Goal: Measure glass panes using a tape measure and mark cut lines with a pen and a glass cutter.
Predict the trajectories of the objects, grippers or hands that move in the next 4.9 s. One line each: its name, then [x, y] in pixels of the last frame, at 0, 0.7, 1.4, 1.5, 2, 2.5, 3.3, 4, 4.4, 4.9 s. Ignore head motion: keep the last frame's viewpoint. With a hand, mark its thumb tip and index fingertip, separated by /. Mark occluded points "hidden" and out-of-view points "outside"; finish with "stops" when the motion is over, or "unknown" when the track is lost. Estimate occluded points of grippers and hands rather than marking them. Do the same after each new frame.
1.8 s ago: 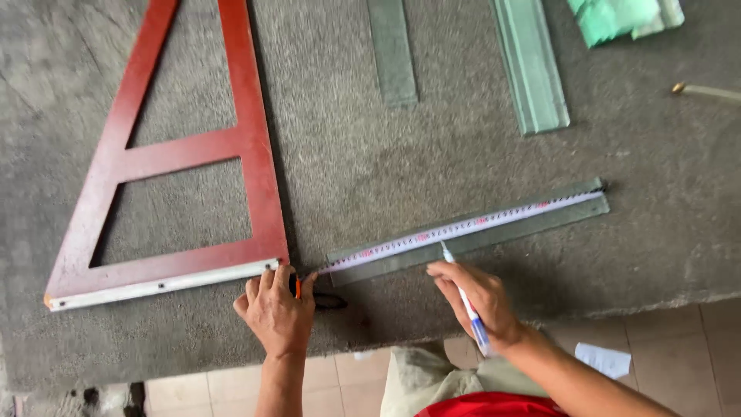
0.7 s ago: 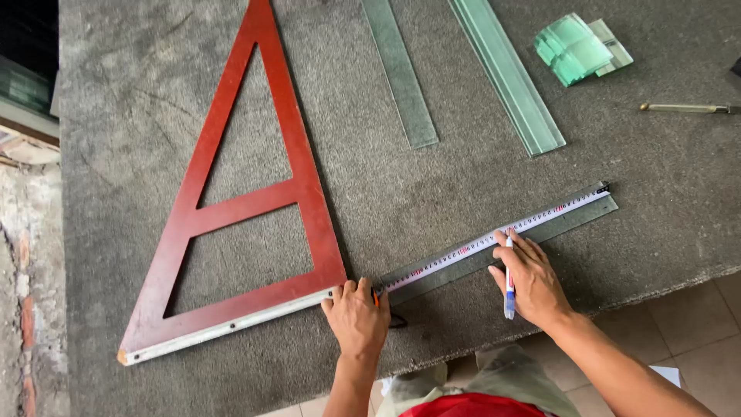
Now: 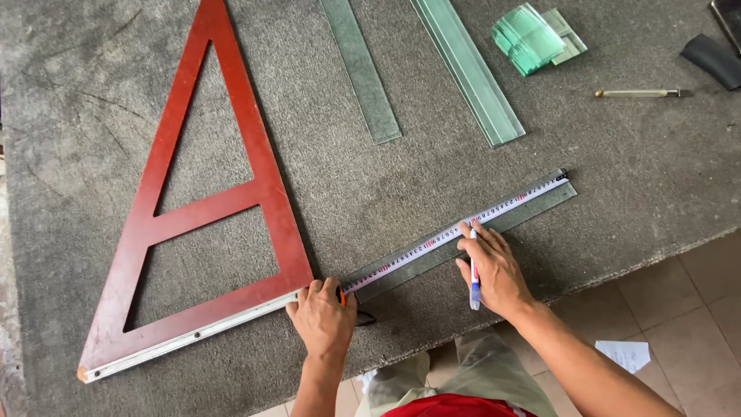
white and blue marker pen: [474, 266] [474, 265] [476, 266] [475, 265] [476, 266] [470, 306] [453, 296] [455, 292] [448, 293] [445, 293]
right hand: [460, 259]/[464, 247] [457, 259]/[462, 245] [458, 260]/[463, 245] [457, 260]/[463, 245] [456, 259]/[462, 245] [445, 290]/[438, 277] [423, 284]/[422, 277] [425, 280]/[424, 274] [418, 282]/[419, 276] [417, 280]/[417, 275]

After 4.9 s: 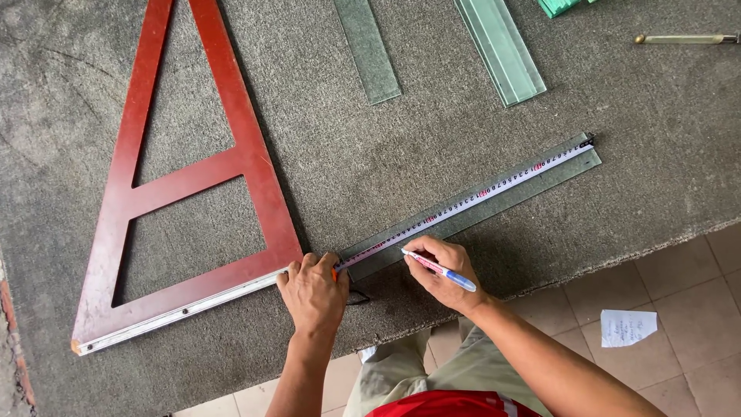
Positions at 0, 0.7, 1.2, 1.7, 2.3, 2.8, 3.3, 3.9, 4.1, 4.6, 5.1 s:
orange and black tape measure: [335, 275] [334, 275] [334, 275] [334, 276] [334, 275] [334, 275] [334, 276] [332, 278] [334, 284] [486, 329] [495, 213]
white and blue marker pen: [439, 270] [439, 269] [439, 270] [437, 269] [437, 270] [436, 270] [433, 269] [433, 271] [478, 305] [517, 329] [497, 203]
left hand: [345, 273]/[333, 260] [344, 273]/[333, 261] [343, 273]/[333, 261] [343, 274]/[333, 262] [344, 274]/[334, 262] [344, 274]/[334, 262] [344, 273]/[333, 262] [344, 275]/[332, 264] [348, 279]/[336, 269] [456, 298]/[461, 304] [382, 307]/[354, 289]
right hand: [407, 257]/[408, 250] [407, 257]/[408, 250] [407, 257]/[408, 250] [405, 257]/[407, 250] [406, 256]/[407, 250] [403, 258]/[405, 252] [401, 259]/[403, 253] [402, 262]/[404, 257] [435, 279]/[429, 271] [486, 335]/[474, 289] [492, 209]/[473, 199]

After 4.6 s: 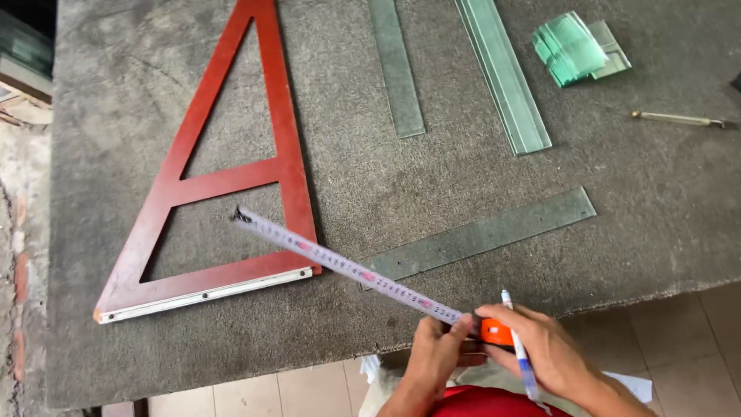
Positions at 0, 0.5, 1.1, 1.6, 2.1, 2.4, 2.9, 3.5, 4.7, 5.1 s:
orange and black tape measure: [492, 331] [505, 235] [483, 215] [621, 214] [715, 166] [728, 164] outside stops
white and blue marker pen: [519, 345] [515, 234] [487, 218] [650, 212] outside outside outside outside outside outside
left hand: [463, 315]/[467, 323] [394, 314]/[371, 293] [390, 301]/[357, 280] [379, 290]/[349, 270] [516, 246]/[493, 206] [635, 215]/[603, 192] [652, 174]/[643, 176] [660, 173]/[647, 170] [655, 185]/[646, 152] [620, 210]/[586, 150]
right hand: [489, 348]/[483, 304] [504, 239]/[489, 229] [481, 216]/[474, 214] [599, 224]/[621, 187] [687, 169]/[721, 151] [692, 151]/[714, 143] outside/[727, 92] [716, 117]/[702, 139] [669, 162]/[653, 177] [723, 98]/[715, 123]

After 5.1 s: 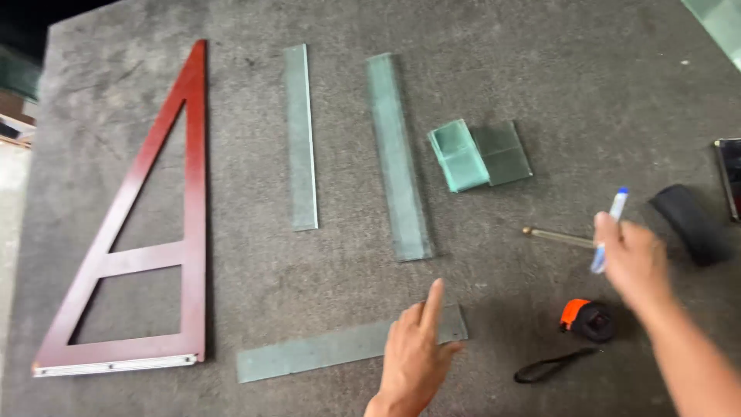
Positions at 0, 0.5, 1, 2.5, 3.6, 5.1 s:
brass-tipped glass cutter: [567, 239] [563, 228] [488, 303] [293, 382] outside [235, 409]
red triangular set square: [142, 258] [142, 258] [155, 270] [140, 313] [136, 304] [129, 299]
left hand: [459, 357]/[432, 287] outside/[173, 382] [166, 354]/[162, 340] outside/[169, 381] [186, 406]/[167, 360] [202, 402]/[188, 357]
right hand: [599, 229]/[597, 249] [581, 236]/[579, 223] [481, 325]/[500, 323] [273, 401]/outside outside/[267, 411] [239, 384]/[237, 395]

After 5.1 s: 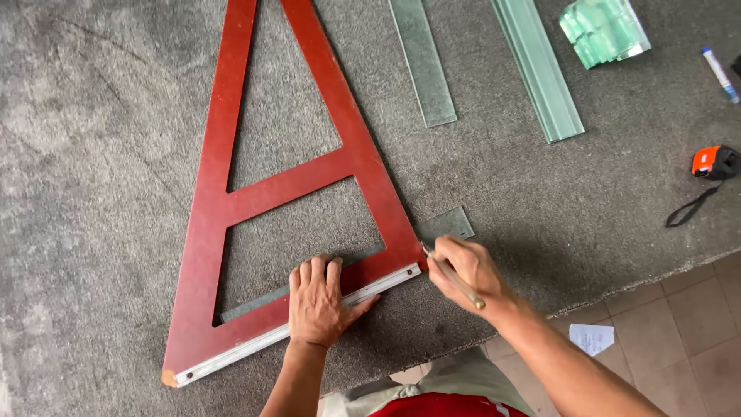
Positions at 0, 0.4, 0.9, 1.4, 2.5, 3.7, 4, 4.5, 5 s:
brass-tipped glass cutter: [454, 277] [479, 277] [433, 285] [433, 261] [457, 271] [470, 249] [488, 187] [537, 162] [506, 230]
red triangular set square: [288, 185] [291, 192] [285, 205] [288, 188] [279, 194] [274, 195] [275, 183] [283, 166] [284, 185]
long glass strip: [350, 263] [350, 263] [350, 263] [350, 263] [350, 263] [350, 263] [392, 235] [441, 219] [440, 233]
left hand: [377, 298]/[338, 260] [369, 299]/[336, 267] [352, 331]/[322, 295] [358, 306]/[328, 268] [352, 312]/[317, 268] [350, 300]/[319, 263] [342, 297]/[321, 257] [354, 292]/[321, 254] [357, 310]/[332, 273]
right hand: [433, 260]/[445, 266] [462, 270]/[460, 272] [420, 291]/[415, 299] [414, 269]/[412, 277] [434, 258]/[433, 258] [460, 248]/[460, 246] [489, 189]/[491, 187] [512, 181]/[513, 183] [495, 235]/[500, 237]

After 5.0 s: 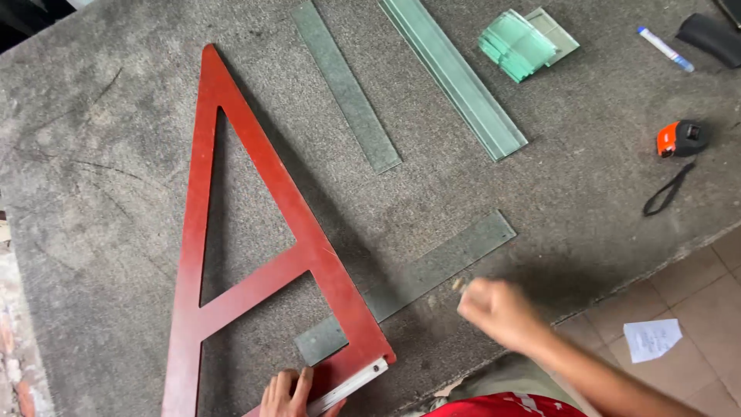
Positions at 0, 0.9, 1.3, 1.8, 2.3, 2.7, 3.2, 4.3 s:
brass-tipped glass cutter: [472, 297] [411, 339] [411, 339] [420, 349] [445, 400] [404, 355] [405, 359] [391, 360]
red triangular set square: [254, 290] [263, 279] [264, 280] [259, 285] [260, 288] [262, 286] [264, 284] [243, 305]
left hand: [338, 400]/[308, 366] [319, 399]/[284, 361] [348, 384]/[312, 338] [353, 381]/[320, 343] [356, 386]/[324, 350] [354, 386]/[324, 350] [354, 385]/[325, 349] outside/[270, 394]
right hand: [460, 305]/[469, 304] [393, 351]/[397, 361] [392, 350]/[395, 357] [407, 350]/[408, 361] [421, 384]/[428, 386] [383, 343]/[387, 342] [387, 344]/[397, 348] [378, 376]/[384, 396]

